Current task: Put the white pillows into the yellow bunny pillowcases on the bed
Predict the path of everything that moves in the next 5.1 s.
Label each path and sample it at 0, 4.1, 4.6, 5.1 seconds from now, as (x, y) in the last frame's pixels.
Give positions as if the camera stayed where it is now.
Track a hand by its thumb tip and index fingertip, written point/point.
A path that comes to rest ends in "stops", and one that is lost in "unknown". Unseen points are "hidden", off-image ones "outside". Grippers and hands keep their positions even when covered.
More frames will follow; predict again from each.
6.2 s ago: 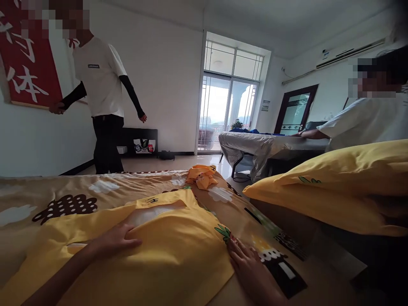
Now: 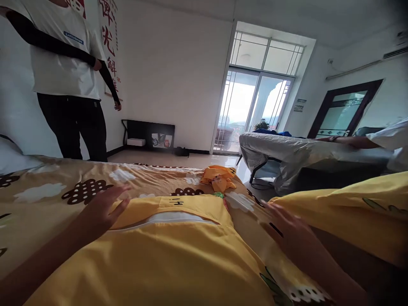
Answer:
yellow pillowcase with white pillow inside: (163, 251) (146, 238) (170, 242) (149, 234)
right hand: (260, 223)/(257, 206) (264, 266)/(249, 254) (236, 213)/(234, 202) (209, 210)/(209, 208)

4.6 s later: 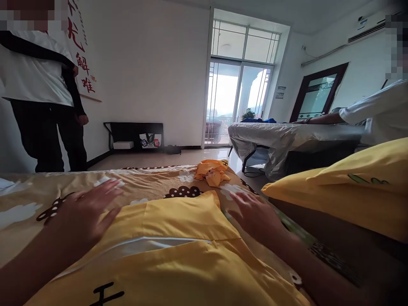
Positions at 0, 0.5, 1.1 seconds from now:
yellow pillowcase with white pillow inside: (163, 255) (143, 244) (165, 244)
left hand: (136, 194)/(139, 183) (180, 221)/(176, 209) (183, 220)/(186, 220)
right hand: (231, 208)/(229, 196) (205, 207)/(204, 205) (188, 252)/(184, 229)

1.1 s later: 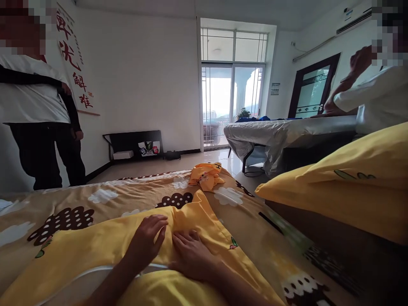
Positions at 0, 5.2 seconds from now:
left hand: (165, 232)/(170, 231) (100, 260)/(111, 245)
right hand: (171, 267)/(170, 240) (214, 210)/(213, 204)

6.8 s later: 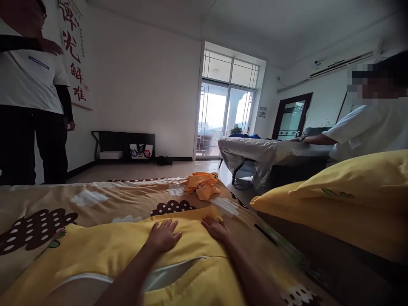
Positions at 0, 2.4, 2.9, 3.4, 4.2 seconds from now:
yellow pillowcase with white pillow inside: (140, 263) (123, 268) (113, 276) (119, 291) (106, 292)
right hand: (202, 221)/(203, 219) (226, 243)/(220, 232) (219, 265)/(213, 249) (155, 266)/(147, 244) (190, 305)/(190, 302)

